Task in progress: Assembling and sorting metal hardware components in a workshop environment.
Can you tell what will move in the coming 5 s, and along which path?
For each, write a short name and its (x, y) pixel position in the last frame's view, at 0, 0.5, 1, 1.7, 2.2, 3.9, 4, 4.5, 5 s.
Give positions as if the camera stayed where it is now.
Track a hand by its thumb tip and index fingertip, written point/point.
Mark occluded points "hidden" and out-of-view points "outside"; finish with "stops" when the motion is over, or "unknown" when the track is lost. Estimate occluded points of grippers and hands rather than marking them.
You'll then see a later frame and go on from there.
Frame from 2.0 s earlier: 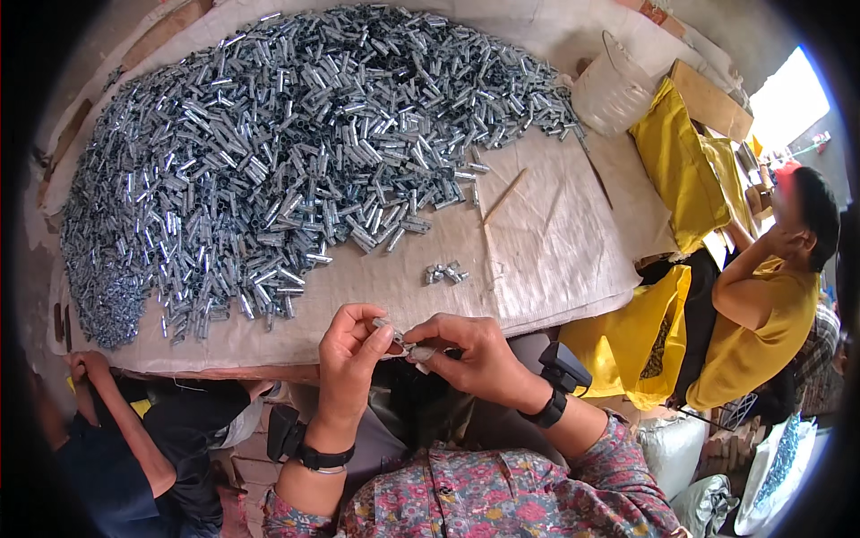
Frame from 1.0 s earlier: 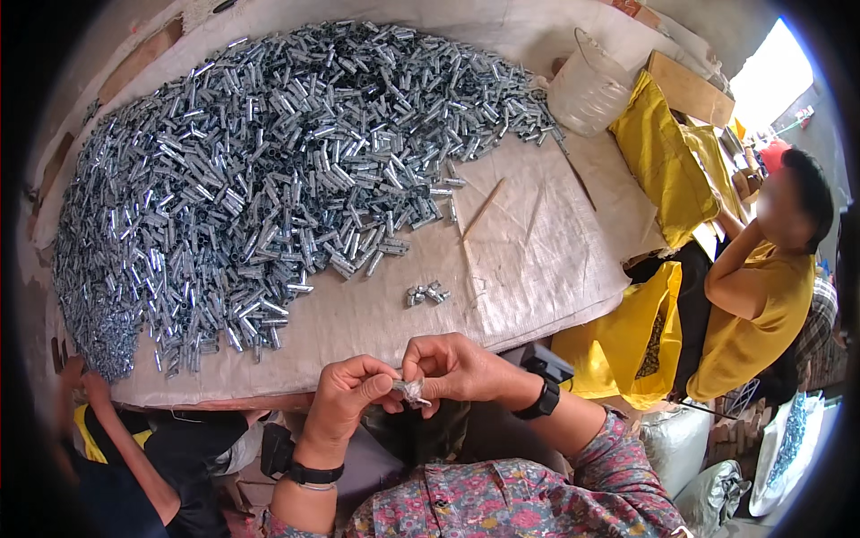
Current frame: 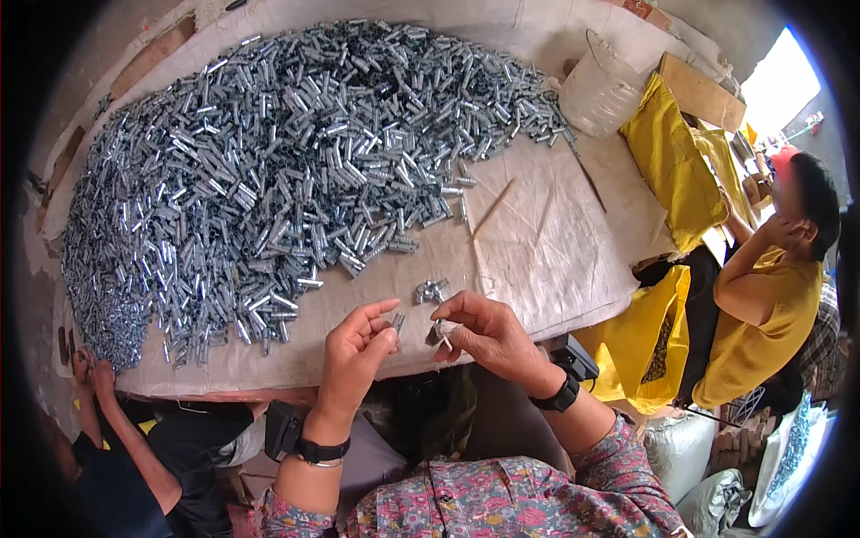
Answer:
silver metal anchor sleeve: (396, 325) (391, 354) (408, 355) (408, 363) (410, 362) hidden hidden hidden hidden
small metal cone nut: (434, 332) (411, 363) (421, 356) (418, 365) (421, 362) hidden hidden hidden hidden
small metal cone nut: hidden hidden hidden hidden hidden hidden hidden (425, 335) (407, 343)
left hand: (391, 330)/(395, 308) (384, 354)/(375, 335) (395, 361)/(396, 350) (393, 361)/(395, 355) (395, 362)/(395, 356) (363, 271)/(355, 263) (363, 272)/(356, 263) (380, 332)/(375, 306) (374, 333)/(366, 323)
right hand: (444, 332)/(433, 322) (426, 369)/(415, 356) (429, 361)/(423, 350) (434, 368)/(423, 355) (431, 370)/(422, 356) (444, 306)/(447, 293) (445, 305)/(447, 292) (433, 344)/(419, 325) (420, 351)/(405, 331)

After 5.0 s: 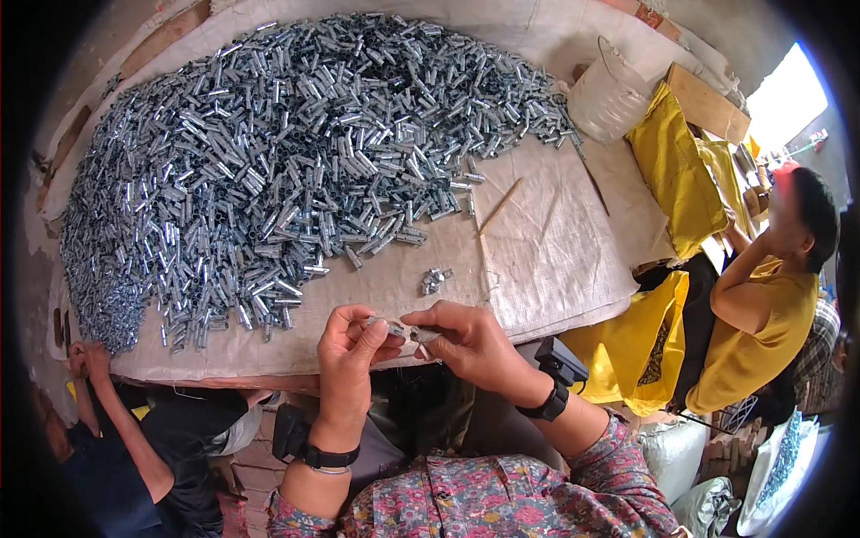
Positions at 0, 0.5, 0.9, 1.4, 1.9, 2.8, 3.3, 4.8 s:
silver metal anchor sleeve: (386, 327) (400, 339) (409, 357) (417, 391) hidden hidden hidden hidden
silver metal anchor sleeve: hidden hidden hidden hidden hidden (404, 347) (417, 374) hidden
small metal cone nut: hidden hidden hidden hidden (445, 290) (417, 347) hidden hidden
left hand: (380, 322)/(372, 312) (388, 334)/(385, 327) (394, 352)/(399, 348) (416, 377)/(415, 374) (358, 268)/(348, 263) (387, 346)/(396, 340) (403, 364)/(415, 368) (376, 325)/(388, 320)
right hand: (425, 341)/(410, 321) (426, 353)/(417, 333) (432, 369)/(420, 348) (457, 296)/(449, 277) (455, 298)/(448, 283) (431, 350)/(418, 335) (432, 379)/(422, 369) (439, 329)/(425, 309)

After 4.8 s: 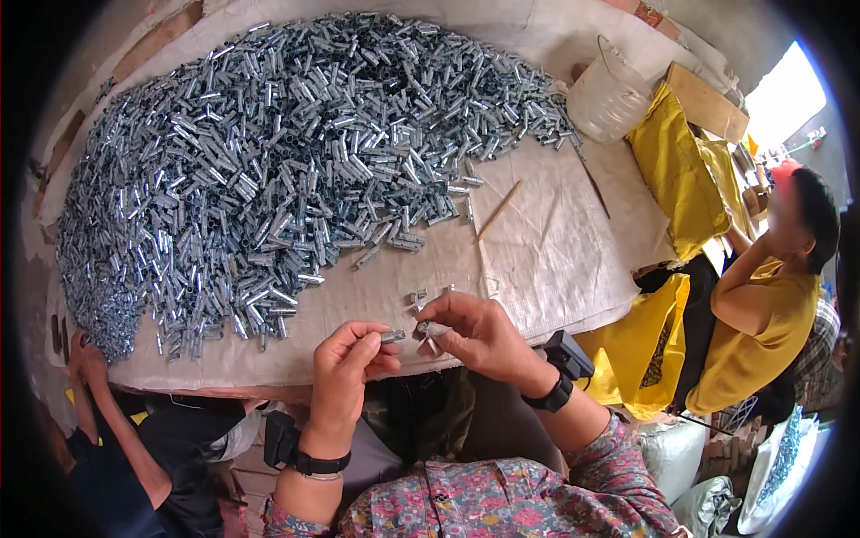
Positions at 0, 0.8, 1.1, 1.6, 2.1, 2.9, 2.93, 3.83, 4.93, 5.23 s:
silver metal anchor sleeve: (390, 336) (409, 355) (407, 357) (410, 358) (409, 356) (400, 361) (400, 361) (409, 359) (419, 407) hidden
small metal cone nut: (421, 330) (424, 353) (423, 354) (423, 357) (422, 354) (421, 361) (420, 361) (419, 359) hidden hidden
left hand: (372, 335)/(385, 329) (390, 354)/(400, 348) (387, 357)/(400, 350) (391, 359)/(402, 352) (393, 361)/(404, 350) (396, 365)/(398, 350) (397, 365)/(399, 349) (394, 358)/(400, 350) (418, 391)/(414, 384) (373, 271)/(364, 267)
right hand: (436, 339)/(422, 318) (432, 349)/(425, 345) (431, 351)/(425, 349) (434, 351)/(429, 351) (432, 361)/(427, 347) (434, 372)/(423, 353) (434, 372)/(423, 353) (429, 369)/(422, 355) (452, 301)/(453, 287) (453, 300)/(450, 286)

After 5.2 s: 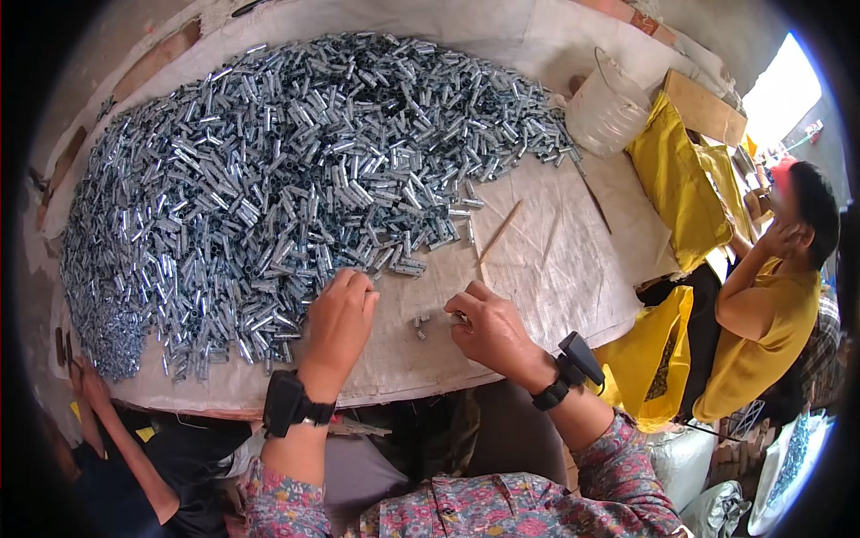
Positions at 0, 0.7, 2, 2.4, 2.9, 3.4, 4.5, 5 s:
silver metal anchor sleeve: hidden (397, 372) (419, 378) (420, 383) (418, 382) (414, 381) hidden hidden
silver metal anchor sleeve: hidden hidden hidden hidden hidden hidden (356, 328) (400, 370)
small metal cone nut: (457, 319) (416, 382) (430, 380) (429, 385) (427, 384) hidden hidden hidden
left hand: (377, 295)/(368, 291) (395, 369)/(393, 358) (398, 372)/(407, 372) (400, 376)/(409, 377) (399, 374)/(410, 381) (399, 372)/(408, 378) (350, 338)/(345, 326) (403, 383)/(402, 355)
right hand: (457, 322)/(454, 308) (433, 389)/(426, 373) (441, 383)/(433, 371) (441, 382)/(433, 376) (436, 377)/(432, 375) (426, 371)/(422, 373) (437, 329)/(425, 310) (423, 371)/(411, 355)

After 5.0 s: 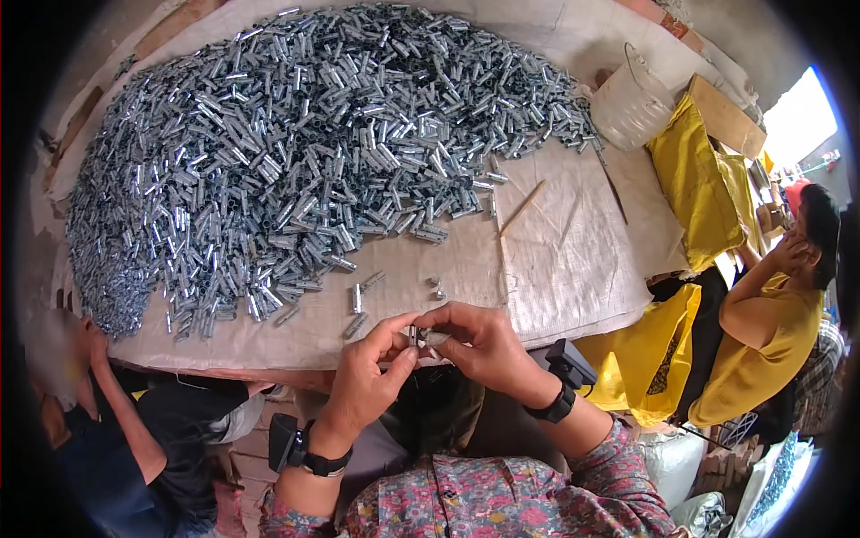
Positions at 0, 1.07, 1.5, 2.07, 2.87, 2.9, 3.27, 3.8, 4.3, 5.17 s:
silver metal anchor sleeve: (413, 336) (415, 350) (419, 380) (403, 368) (407, 372) (408, 374) hidden hidden hidden hidden
silver metal anchor sleeve: (355, 325) (355, 325) (355, 325) (355, 325) (355, 325) (355, 325) (355, 326) (383, 339) (407, 367) (405, 371)
small metal cone nut: (438, 295) (438, 295) (438, 295) (438, 295) hidden hidden hidden (430, 333) (419, 362) hidden
left hand: (415, 350)/(417, 321) (400, 348)/(403, 342) (404, 374)/(409, 370) (389, 364)/(395, 361) (397, 375)/(397, 370) (399, 377)/(399, 371) (357, 337)/(353, 326) (377, 350)/(386, 324) (394, 371)/(402, 361) (394, 371)/(401, 370)
right hand: (436, 339)/(425, 322) (440, 360)/(430, 341) (438, 390)/(426, 373) (441, 332)/(432, 314) (442, 321)/(443, 311) (444, 314)/(446, 303) (445, 302)/(445, 290) (441, 336)/(435, 324) (431, 353)/(420, 353) (423, 340)/(423, 342)

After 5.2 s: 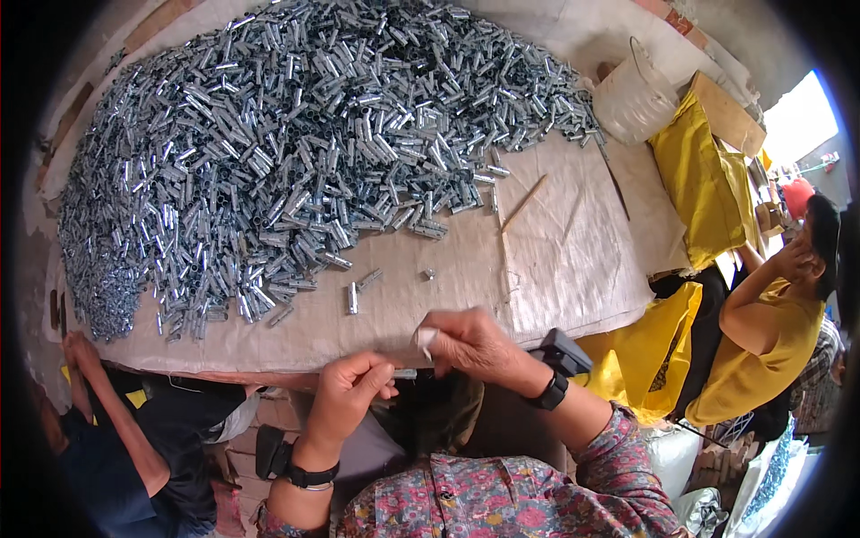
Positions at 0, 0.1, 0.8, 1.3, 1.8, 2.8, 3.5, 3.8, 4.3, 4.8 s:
silver metal anchor sleeve: (352, 299) (352, 299) (363, 321) (388, 354) (430, 373) hidden hidden hidden hidden hidden
small metal cone nut: (427, 276) (427, 276) (411, 329) (399, 358) hidden hidden hidden hidden hidden hidden
round tan scoop bowl: hidden hidden hidden hidden hidden (657, 363) (636, 351) (654, 360) (644, 365) (655, 338)
left hand: (392, 374)/(399, 372) (396, 378)/(395, 371) (360, 315)/(359, 303) (379, 344)/(383, 341) (417, 351)/(428, 349) (435, 407)/(442, 401) (506, 421)/(509, 414) (519, 421)/(519, 417) (520, 421)/(520, 417) (482, 354)/(491, 332)
right hand: (422, 342)/(422, 343) (433, 296)/(435, 282) (429, 338)/(410, 318) (424, 360)/(409, 340) (448, 359)/(450, 352) (653, 450)/(658, 443) (630, 360)/(638, 350) (638, 342)/(647, 327) (652, 362)/(653, 342) (660, 351)/(660, 320)

